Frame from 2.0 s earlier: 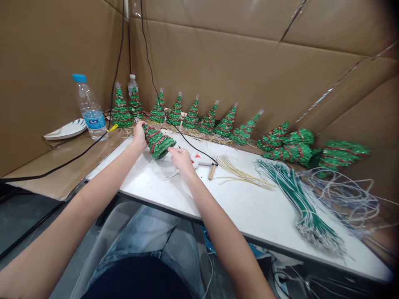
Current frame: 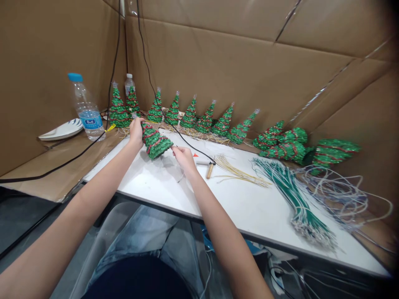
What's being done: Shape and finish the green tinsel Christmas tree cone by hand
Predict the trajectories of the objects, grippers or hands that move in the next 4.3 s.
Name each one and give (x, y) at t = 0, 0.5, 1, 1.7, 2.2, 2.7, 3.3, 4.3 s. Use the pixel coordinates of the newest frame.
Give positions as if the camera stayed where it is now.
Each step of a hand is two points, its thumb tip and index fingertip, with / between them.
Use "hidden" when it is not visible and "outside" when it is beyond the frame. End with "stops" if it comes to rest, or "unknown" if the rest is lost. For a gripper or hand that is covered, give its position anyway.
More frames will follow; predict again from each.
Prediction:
right hand: (171, 147)/(175, 156) (172, 148)/(173, 155) (171, 149)/(172, 155) (168, 152)/(169, 159) (163, 158)/(164, 163) stops

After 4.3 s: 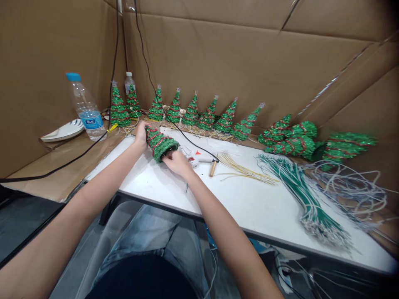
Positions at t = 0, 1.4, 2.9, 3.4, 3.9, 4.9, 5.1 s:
left hand: (149, 122)/(149, 127) (151, 125)/(150, 128) (152, 124)/(151, 129) (150, 125)/(153, 126) (150, 123)/(153, 121) (151, 121)/(152, 116) (149, 121)/(151, 117)
right hand: (163, 158)/(164, 164) (163, 158)/(163, 164) (165, 148)/(173, 158) (169, 149)/(174, 159) (173, 150)/(174, 157) (174, 154)/(171, 156) (172, 154)/(169, 156)

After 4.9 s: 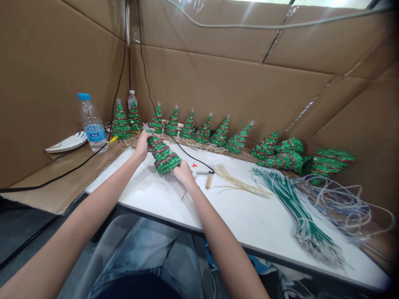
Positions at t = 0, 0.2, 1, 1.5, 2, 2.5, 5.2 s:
right hand: (172, 166)/(169, 168) (170, 167)/(167, 168) (166, 164)/(165, 161) (168, 164)/(165, 162) (171, 164)/(169, 166) (168, 165)/(167, 161) (171, 166)/(175, 170)

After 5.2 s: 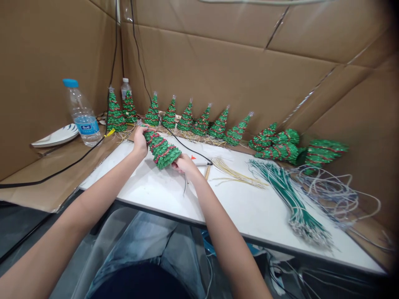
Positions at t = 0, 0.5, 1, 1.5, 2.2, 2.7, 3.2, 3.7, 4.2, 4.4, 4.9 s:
green tinsel Christmas tree cone: (161, 149) (165, 148) (167, 153) (165, 157) (168, 160) (168, 162) (170, 162) (142, 163) (165, 161) (166, 160) (165, 163)
left hand: (147, 128)/(147, 127) (148, 132)/(150, 130) (143, 144)/(148, 140) (139, 158)/(135, 149) (148, 171)/(146, 160) (152, 175)/(153, 156) (181, 156)/(182, 151) (168, 155)/(172, 154) (173, 153)/(174, 154) (173, 150)/(171, 153) (172, 151)/(168, 153)
right hand: (170, 159)/(174, 163) (177, 150)/(181, 153) (180, 149)/(180, 152) (179, 147)/(181, 153) (187, 144)/(190, 149) (187, 141)/(189, 148) unknown

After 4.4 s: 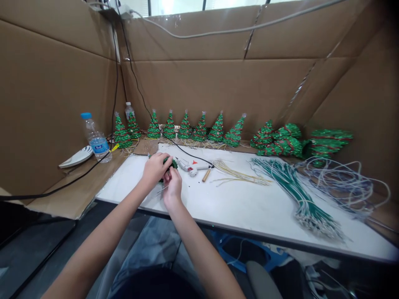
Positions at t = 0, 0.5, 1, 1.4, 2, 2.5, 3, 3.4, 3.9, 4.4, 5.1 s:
green tinsel Christmas tree cone: (166, 167) (166, 170) (166, 171) (174, 174) (194, 176) (198, 176) stops
left hand: (172, 158)/(171, 161) (171, 159)/(168, 161) (172, 158)/(170, 159) (174, 159)/(175, 158) (168, 185)/(175, 176) (174, 183)/(178, 180) (174, 183)/(178, 179) (174, 184)/(175, 181) stops
right hand: (170, 166)/(171, 174) (169, 168)/(170, 175) (174, 164)/(174, 173) (195, 157)/(194, 165) (213, 152)/(216, 161) (216, 153)/(220, 162) unknown

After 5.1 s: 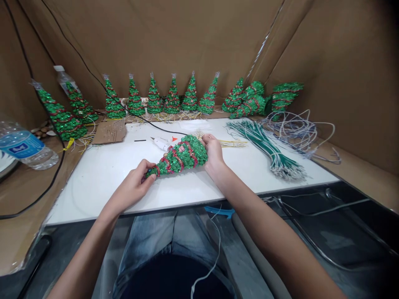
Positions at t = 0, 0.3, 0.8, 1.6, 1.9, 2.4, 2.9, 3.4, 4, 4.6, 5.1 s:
left hand: (155, 174)/(156, 170) (156, 174)/(156, 170) (156, 174)/(155, 170) (156, 176)/(158, 164) (156, 175)/(159, 163) (156, 175)/(160, 161) (156, 175)/(159, 163) stops

